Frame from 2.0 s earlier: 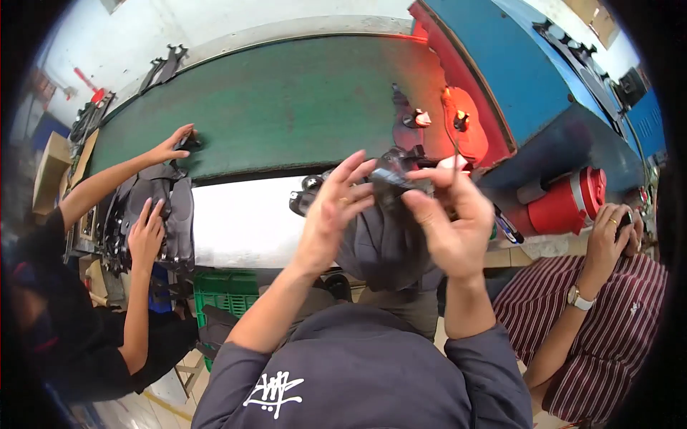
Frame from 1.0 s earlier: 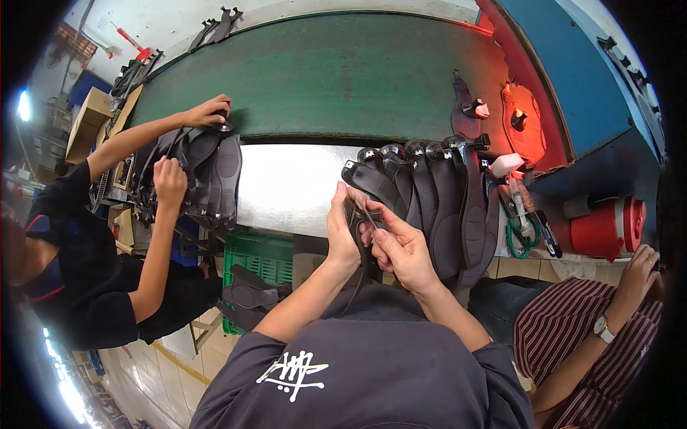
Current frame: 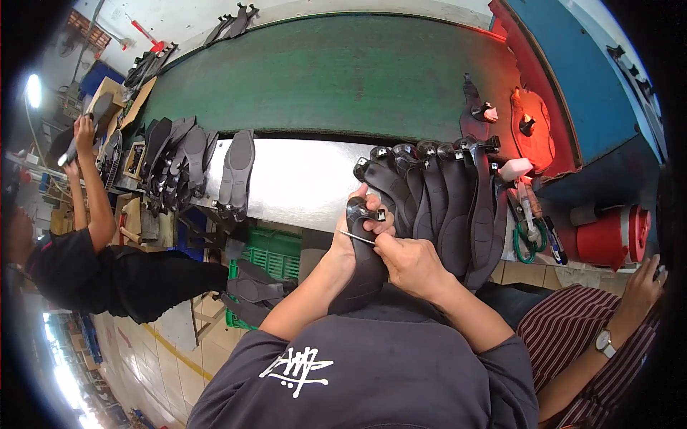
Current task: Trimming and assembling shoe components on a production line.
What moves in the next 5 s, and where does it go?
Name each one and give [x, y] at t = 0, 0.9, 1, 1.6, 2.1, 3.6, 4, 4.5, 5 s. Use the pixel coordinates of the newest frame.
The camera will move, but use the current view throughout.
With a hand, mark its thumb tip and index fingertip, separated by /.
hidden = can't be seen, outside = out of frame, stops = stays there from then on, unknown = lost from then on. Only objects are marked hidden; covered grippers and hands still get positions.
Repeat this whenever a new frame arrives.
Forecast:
thin metal trimming knife: [365, 240] [381, 202] [363, 236] [379, 200] [336, 206] [369, 198] [498, 149] [495, 170] [413, 210]
black heeled shoe sole: [367, 261] [392, 217] [391, 223] [392, 205] [365, 196] [359, 138] [213, 170] [224, 167] [224, 167]
black heeled shoe sole: [483, 209] [483, 209] [483, 209] [483, 209] [483, 209] [483, 209] [485, 200] [486, 189] [417, 223]
left hand: [362, 183]/[367, 209] [320, 165]/[350, 195] [308, 166]/[352, 202] [276, 179]/[342, 207] [238, 166]/[322, 188] [328, 184]/[343, 172] [191, 197]/[197, 198] [185, 197]/[183, 193] [386, 176]/[404, 186]
right hand: [381, 249]/[391, 250] [409, 230]/[399, 195] [385, 247]/[379, 205] [381, 214]/[365, 198] [353, 219]/[359, 217] [373, 212]/[370, 173] [501, 177]/[499, 158] [476, 184]/[495, 164] [426, 244]/[424, 206]

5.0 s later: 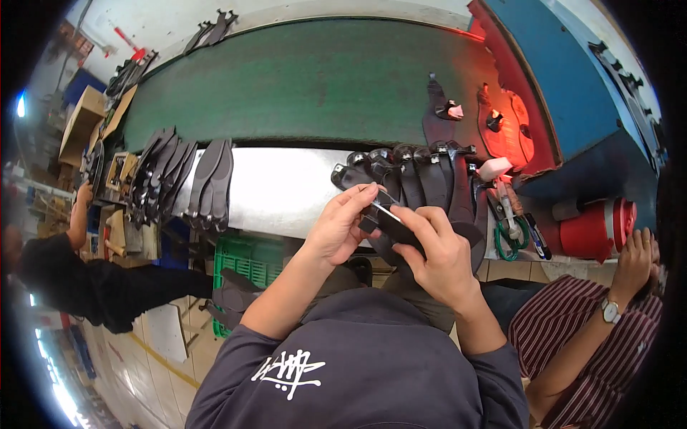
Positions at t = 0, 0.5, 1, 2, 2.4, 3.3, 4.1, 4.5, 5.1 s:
thin metal trimming knife: [391, 214] [354, 240] [366, 246] [335, 210] [343, 171] [354, 225] [333, 243] [347, 246] [305, 276]
black heeled shoe sole: [395, 227] [404, 243] [385, 229] [306, 218] [301, 259] [305, 286] [318, 272] [320, 268] [283, 249]
left hand: [363, 182]/[381, 191] [329, 204]/[344, 221] [311, 200]/[326, 223] [280, 188]/[299, 157] [306, 193]/[323, 201] [324, 221]/[337, 230] [291, 209]/[334, 199] [280, 210]/[322, 224] [235, 184]/[274, 196]
right hand: [405, 248]/[402, 211] [365, 259]/[363, 222] [373, 252]/[360, 238] [303, 233]/[297, 191] [353, 196]/[343, 174] [362, 241]/[348, 223] [343, 257]/[337, 226] [353, 262]/[349, 254] [328, 284]/[322, 273]

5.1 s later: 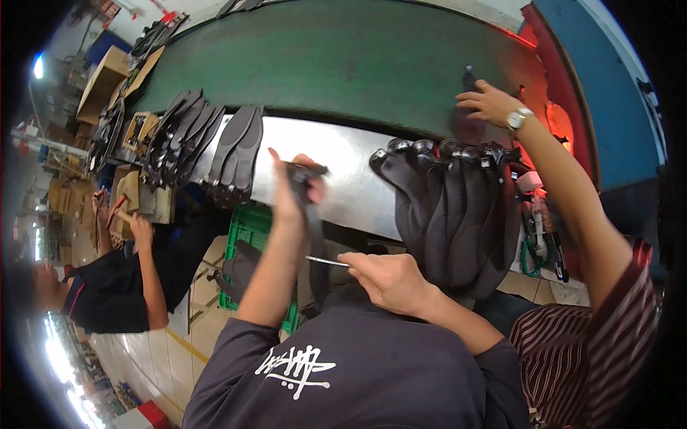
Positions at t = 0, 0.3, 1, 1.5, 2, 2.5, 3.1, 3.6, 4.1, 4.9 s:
thin metal trimming knife: [333, 263] [520, 173] [482, 202] [375, 223] [385, 222] [436, 222] [364, 236] [368, 211] [378, 194] [353, 224]
black heeled shoe sole: [313, 231] [236, 110] [247, 136] stops
black heeled shoe sole: [478, 214] [478, 214] [430, 194] [368, 244] [369, 252] [360, 248] [365, 255] [347, 211] [383, 201] [406, 226]
left hand: [269, 153]/[310, 172] [180, 123]/[189, 98] [332, 172]/[388, 112] [353, 169]/[377, 192] [367, 183]/[383, 209] [364, 180]/[377, 204] [346, 178]/[362, 210] [242, 140]/[328, 145] [308, 159]/[330, 173] [309, 165]/[323, 204]
right hand: [355, 275]/[351, 263] [500, 191]/[509, 173] [453, 209]/[480, 186] [388, 238]/[394, 194] [394, 239]/[390, 206] [432, 230]/[411, 217] [377, 249]/[385, 250] [370, 234]/[380, 213] [391, 222]/[387, 185] [370, 246]/[366, 238]

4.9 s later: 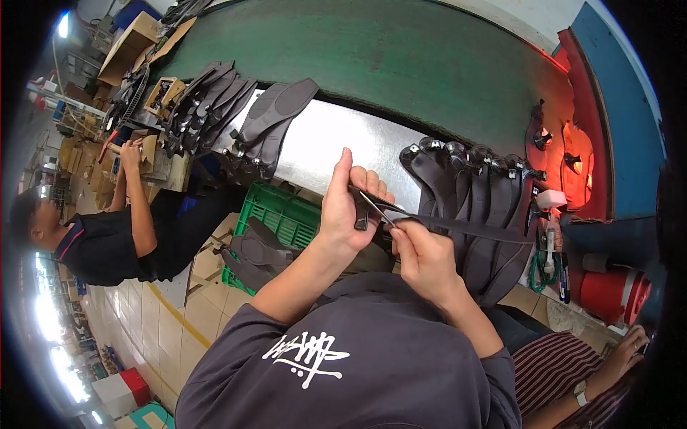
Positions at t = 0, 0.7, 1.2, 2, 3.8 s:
thin metal trimming knife: [380, 212] [359, 234] [393, 194] hidden [413, 233]
black heeled shoe sole: [429, 222] [438, 204] [393, 168] [366, 132] [274, 115]
black heeled shoe sole: [505, 215] [505, 215] [505, 215] [505, 215] [389, 262]
left hand: [342, 150]/[353, 189] [333, 154]/[348, 179] [367, 193]/[389, 197] [322, 140]/[329, 134] [405, 201]/[413, 223]
right hand: [394, 236]/[390, 228] [369, 251]/[373, 245] [383, 221]/[387, 192] [415, 224]/[425, 188] [425, 250]/[428, 215]

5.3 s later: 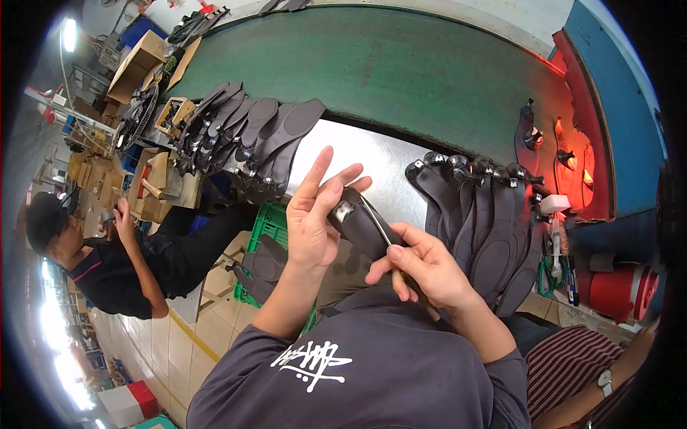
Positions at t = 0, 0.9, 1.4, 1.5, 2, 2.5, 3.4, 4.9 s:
thin metal trimming knife: [381, 231] [397, 218] [372, 236] [367, 242] [345, 247] [365, 195] [385, 231] [394, 245]
black heeled shoe sole: [370, 236] [407, 233] [397, 235] [396, 237] [412, 211] [362, 222] [380, 257] [351, 240]
left hand: [329, 182]/[325, 151] [321, 199]/[356, 229] [301, 198]/[359, 224] [303, 197]/[358, 224] [299, 165]/[355, 175] [314, 151]/[359, 162] [357, 193]/[380, 218] [320, 178]/[341, 199]
right hand: [390, 249]/[375, 234] [399, 239]/[383, 229] [384, 251]/[392, 252] [381, 256]/[388, 257] [374, 246]/[365, 204] [380, 222]/[359, 185] [390, 251]/[390, 212] [379, 270]/[379, 250]

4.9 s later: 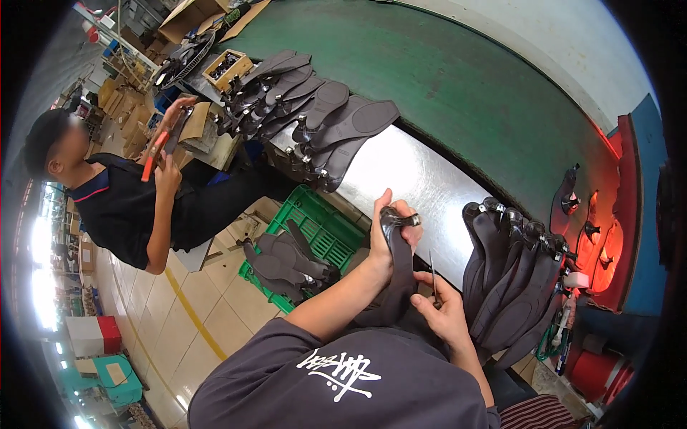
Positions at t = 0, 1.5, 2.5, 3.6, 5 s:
thin metal trimming knife: [434, 279] [562, 240] [516, 248] [465, 419] [594, 388]
black heeled shoe sole: [400, 266] [377, 138] [377, 138] hidden hidden
black heeled shoe sole: [528, 295] [526, 301] [441, 289] [401, 264] [363, 233]
left hand: [384, 191]/[401, 221] [375, 173]/[367, 150] [486, 218]/[502, 252] [433, 180]/[447, 198] [380, 136]/[405, 155]
right hand: [413, 299]/[417, 278] [546, 259]/[552, 247] [515, 273]/[514, 248] [468, 426]/outside [570, 402]/[600, 379]

